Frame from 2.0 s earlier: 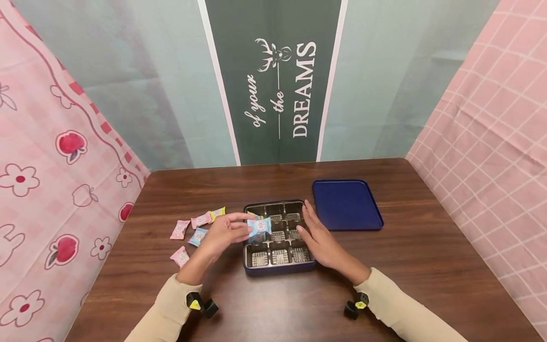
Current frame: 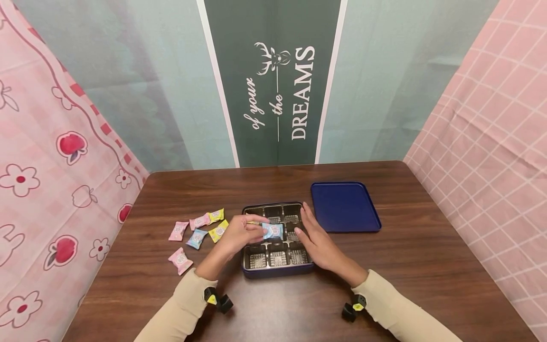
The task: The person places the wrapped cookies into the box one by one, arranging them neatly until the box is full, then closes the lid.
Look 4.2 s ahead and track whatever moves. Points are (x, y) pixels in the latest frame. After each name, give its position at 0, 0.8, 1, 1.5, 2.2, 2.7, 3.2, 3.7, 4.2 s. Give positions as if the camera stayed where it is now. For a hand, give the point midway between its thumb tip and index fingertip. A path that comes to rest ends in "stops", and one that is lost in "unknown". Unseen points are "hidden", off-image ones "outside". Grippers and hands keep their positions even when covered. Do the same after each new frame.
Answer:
left hand: (273, 230) (275, 230) (276, 230) (272, 229) (257, 223) (245, 222) (235, 224) (227, 225) (224, 223)

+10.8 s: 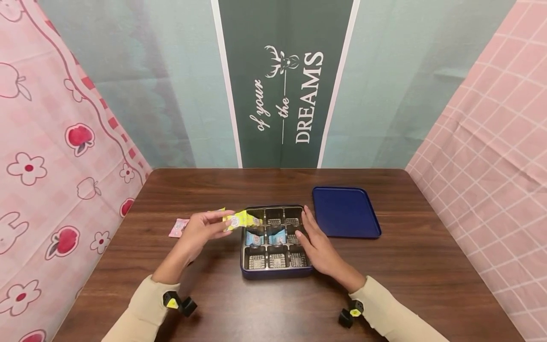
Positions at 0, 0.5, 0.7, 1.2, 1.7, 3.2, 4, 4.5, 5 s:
yellow wrapped cookie: (236, 220) (241, 218) (245, 216) (251, 214) (257, 213) (269, 215) (272, 216) stops
left hand: (236, 220) (239, 217) (242, 216) (248, 213) (254, 212) (267, 213) (270, 213) stops

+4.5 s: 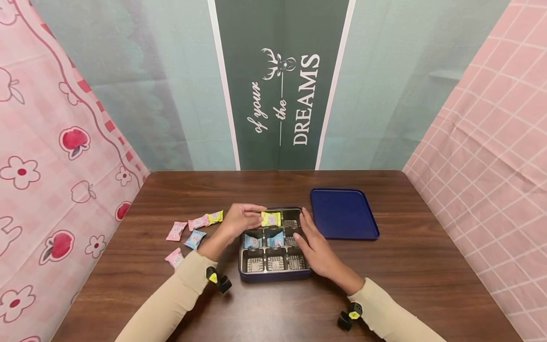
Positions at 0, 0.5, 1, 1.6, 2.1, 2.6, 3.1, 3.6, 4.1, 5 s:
left hand: (269, 216) (270, 216) (264, 215) (247, 211) (236, 206) (226, 204) (220, 207) (218, 211) (216, 215) (221, 216)

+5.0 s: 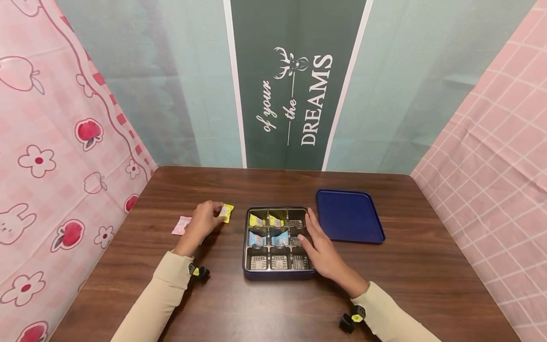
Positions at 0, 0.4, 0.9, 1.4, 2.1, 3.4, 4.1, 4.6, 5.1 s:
yellow wrapped cookie: (225, 213) (226, 214) (223, 215) (225, 215) (225, 214) (232, 215) (235, 212) (235, 210) (234, 207)

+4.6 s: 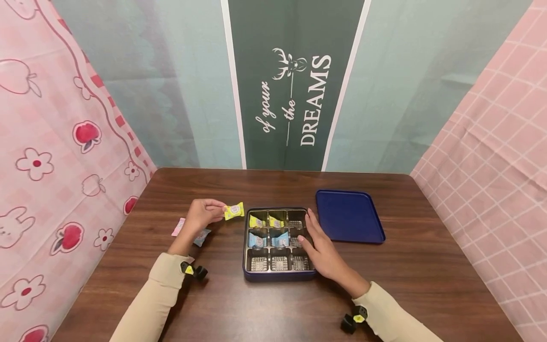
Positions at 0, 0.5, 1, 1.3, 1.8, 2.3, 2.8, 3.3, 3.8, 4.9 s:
yellow wrapped cookie: (234, 211) (234, 208) (235, 203) (241, 203) (257, 205) (271, 208) (283, 211) (288, 216) (290, 213) (297, 221)
left hand: (229, 209) (229, 207) (229, 201) (235, 201) (252, 203) (266, 205) (279, 208) (285, 211) (287, 209) (296, 216)

